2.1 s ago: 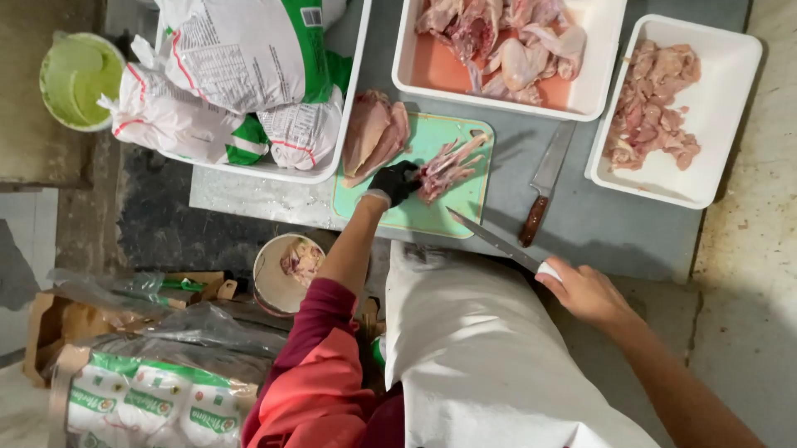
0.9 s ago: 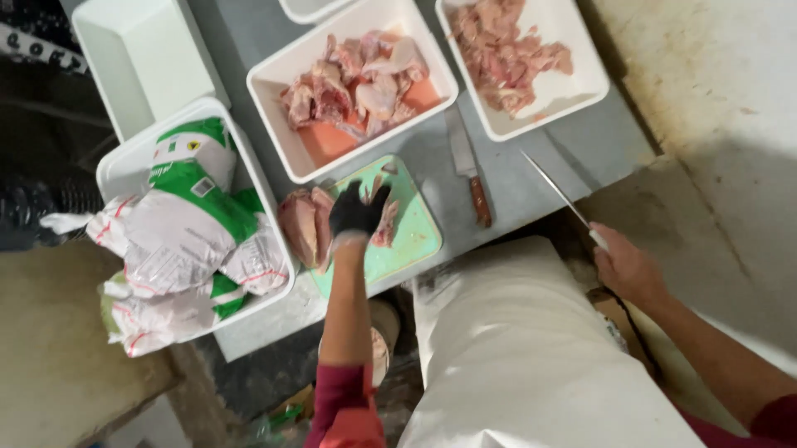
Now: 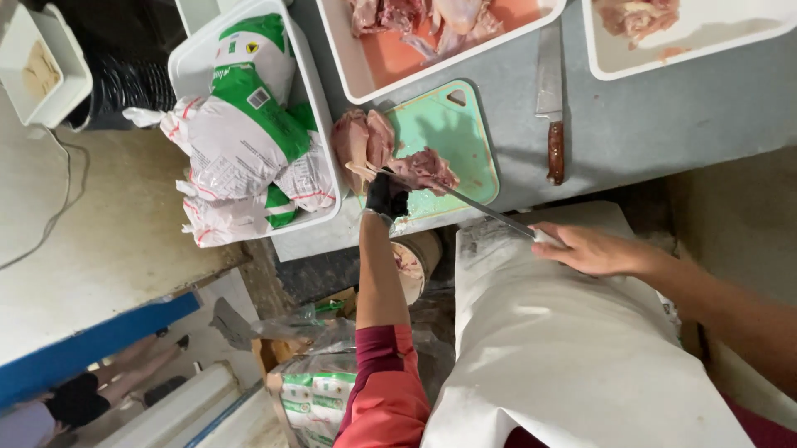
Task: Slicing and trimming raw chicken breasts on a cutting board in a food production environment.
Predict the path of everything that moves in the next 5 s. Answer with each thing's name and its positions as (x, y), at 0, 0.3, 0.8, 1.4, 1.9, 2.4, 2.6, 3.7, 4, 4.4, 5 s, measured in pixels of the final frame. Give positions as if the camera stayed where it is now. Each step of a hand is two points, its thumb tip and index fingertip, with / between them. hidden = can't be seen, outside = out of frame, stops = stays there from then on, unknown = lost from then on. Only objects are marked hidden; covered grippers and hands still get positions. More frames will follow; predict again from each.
white-handled knife: (492, 215) (489, 214) (480, 183) (448, 183) (430, 174) hidden hidden (450, 204) (459, 211) (425, 182) (437, 189)
bony chicken carcass piece: (421, 171) (446, 175) (410, 157) (414, 158) (393, 144) (395, 161) (398, 165) (421, 178) (427, 174) stops
left hand: (402, 176)/(415, 183) (416, 178)/(429, 182) (430, 190)/(400, 167) (428, 189)/(415, 171) (414, 173)/(395, 154) (411, 186)/(386, 154) (409, 188)/(390, 159) (435, 207)/(396, 172) (439, 198)/(405, 178) (441, 194)/(410, 184) (434, 197)/(408, 173)
right hand: (531, 240)/(535, 237) (508, 227)/(518, 248) (523, 225)/(533, 212) (481, 195)/(499, 185) (460, 191)/(467, 191) (469, 198)/(472, 190) (488, 206)/(484, 197) (488, 237)/(502, 244) (480, 235)/(502, 241) (451, 208)/(462, 193) (474, 212)/(484, 212)

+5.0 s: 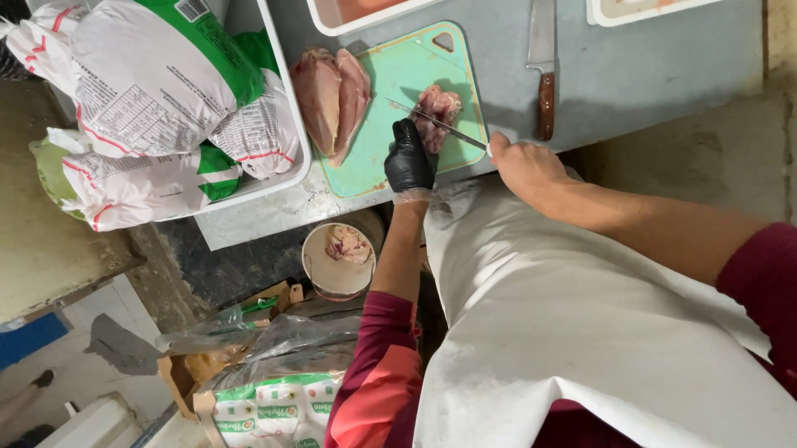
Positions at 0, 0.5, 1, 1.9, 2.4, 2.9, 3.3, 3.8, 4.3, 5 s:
white-handled knife: (453, 131) (458, 138) (458, 138) (659, 57) (632, 47) (547, 108) (525, 101) (523, 103) (513, 104) (504, 115)
bony chicken carcass piece: (435, 116) (431, 120) (428, 128) (457, 118) outside hidden hidden hidden hidden hidden
small chicken scrap: hidden (402, 148) (323, 278) (370, 259) stops
broad raw chicken breast: (319, 100) (319, 100) (319, 100) (319, 100) (317, 81) (338, 45) (423, 97) (392, 111) (421, 78) (395, 83)
left hand: (431, 148)/(404, 119) (412, 173)/(381, 130) (353, 276)/(309, 275) (469, 116)/(442, 106) (361, 37)/(316, 30) (335, 29)/(326, 35) (425, 121)/(425, 106) (410, 132)/(398, 105) (409, 116)/(408, 85) (407, 145)/(390, 105)
right hand: (497, 155)/(508, 154) (516, 146)/(513, 148) (508, 171)/(528, 156) (664, 125)/(665, 143) (655, 115)/(653, 128) (573, 164)/(581, 174) (552, 153)/(562, 165) (548, 151)/(557, 163) (538, 156)/(545, 166) (520, 164)/(532, 176)

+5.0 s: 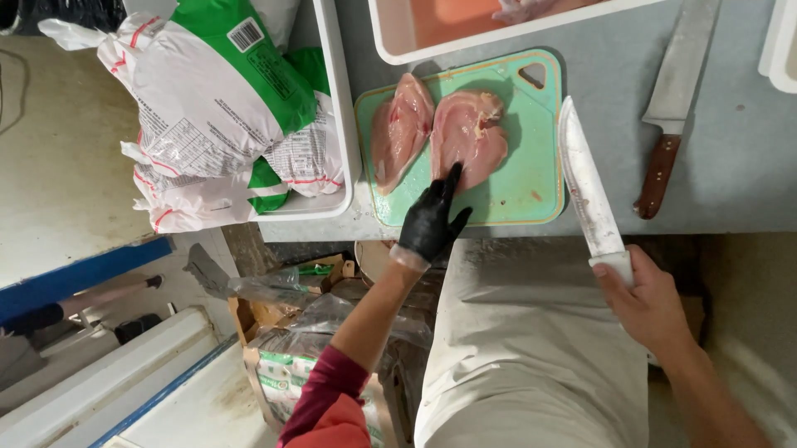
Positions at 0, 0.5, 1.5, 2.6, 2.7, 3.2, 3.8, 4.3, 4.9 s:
white-handled knife: (594, 199) (573, 189) (572, 205) (503, 185) (510, 201) (529, 254) (572, 184) (562, 194) (579, 242)
broad raw chicken breast: (468, 137) (466, 135) (447, 120) (470, 113) (466, 114) (467, 127) stops
small chicken tenderloin strip: hidden hidden hidden (442, 135) (434, 139) (382, 121) (519, 138) (528, 140) (518, 146)
left hand: (469, 205)/(457, 164) (462, 186)/(473, 180) unknown
right hand: (599, 266)/(611, 281) (584, 253)/(596, 264) (606, 262)/(607, 268) (536, 215)/(552, 214) (550, 225)/(576, 233) (577, 280)/(580, 275) (610, 240)/(605, 201) (586, 241)/(583, 201) (637, 299)/(620, 261)

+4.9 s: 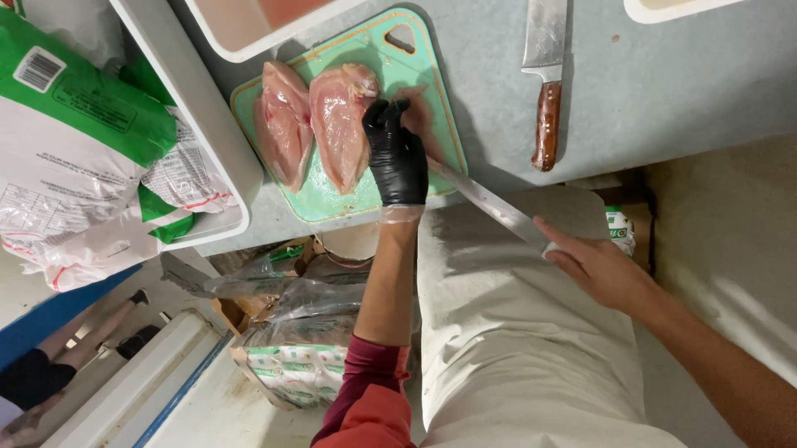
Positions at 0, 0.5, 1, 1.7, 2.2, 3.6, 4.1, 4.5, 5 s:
white-handled knife: (496, 208) (519, 190) (512, 189) (483, 160) (456, 90) (449, 187) (448, 233) (431, 264) (421, 181)
broad raw chicken breast: (342, 123) (342, 123) (342, 123) (415, 135) (449, 120) (447, 127) (445, 120) (421, 135) (421, 135)
thin chicken breast slice: hidden hidden hidden hidden hidden hidden hidden (370, 149) (319, 140)
left hand: (404, 131)/(407, 105) (402, 117)/(389, 100) (290, 54)/(281, 29) (423, 147)/(416, 106) (452, 130)/(450, 84) (472, 149)/(449, 84) (463, 135)/(442, 78) (362, 100)/(364, 98) (285, 125)/(283, 110)
right hand: (554, 256)/(536, 220) (564, 244)/(556, 201) (550, 241)/(549, 194) (532, 214)/(520, 175) (483, 162)/(480, 113) (468, 205)/(454, 171) (481, 269)/(467, 232) (481, 296)/(460, 266) (464, 232)/(457, 192)

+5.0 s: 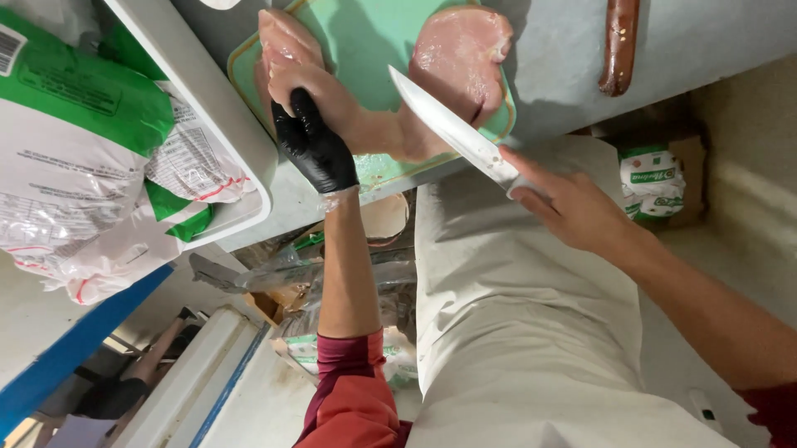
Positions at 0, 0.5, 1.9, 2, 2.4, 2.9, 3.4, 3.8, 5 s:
white-handled knife: (461, 138) (432, 181) (533, 114) (536, 117) (512, 124) (493, 145) (486, 182) (468, 264) (431, 189)
broad raw chicken breast: (458, 71) (458, 71) (483, 67) (484, 68) (485, 65) (481, 67) (478, 78) (462, 85) (455, 105)
thin chicken breast slice: (334, 109) (320, 124) (326, 11) stops
left hand: (296, 93)/(290, 76) (281, 122)/(268, 109) (492, 113)/(487, 45) (491, 113)/(486, 46) (498, 109)/(487, 45) (505, 114)/(484, 43) (510, 121)/(484, 46) (449, 84)/(436, 40) (307, 91)/(293, 83)
right hand: (519, 192)/(504, 146) (477, 226)/(462, 183) (555, 160)/(551, 111) (562, 169)/(555, 120) (537, 166)/(530, 117) (506, 164)/(495, 128) (520, 216)/(508, 172) (531, 274)/(500, 251) (487, 230)/(462, 194)

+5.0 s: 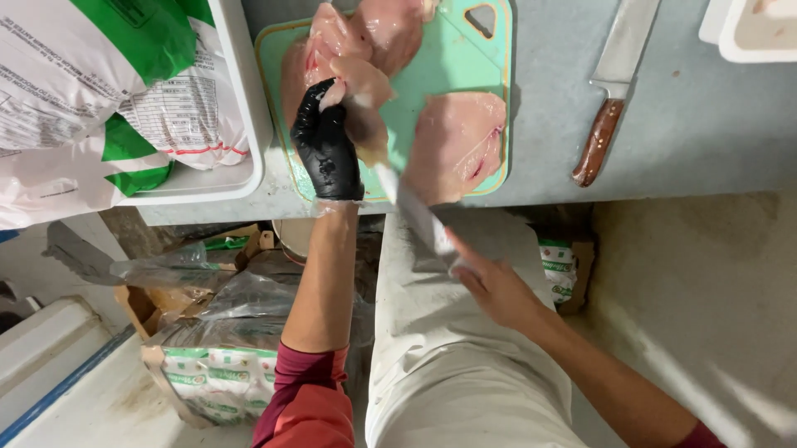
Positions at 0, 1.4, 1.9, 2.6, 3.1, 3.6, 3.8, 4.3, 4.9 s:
white-handled knife: (420, 220) (511, 228) (469, 162) (456, 162) (455, 168) (449, 166) (446, 177) (441, 190) (433, 196)
broad raw chicken breast: (457, 144) (457, 144) (391, 128) (416, 134) (414, 128) (416, 132) (414, 131) (408, 125) (406, 126)
thin chicken breast slice: (360, 102) (281, 49) stops
left hand: (344, 94)/(337, 82) (392, 252)/(386, 236) (418, 176)/(414, 139) (420, 164)/(426, 113) (419, 168)/(428, 117) (420, 169)/(429, 117) (424, 166)/(429, 115) (425, 167)/(424, 109) (433, 177)/(421, 110)
right hand: (461, 270)/(446, 232) (545, 283)/(543, 241) (508, 218)/(501, 185) (486, 218)/(480, 186) (480, 219)/(476, 183) (470, 216)/(465, 179) (469, 221)/(462, 187) (463, 220)/(451, 186) (455, 221)/(442, 186)

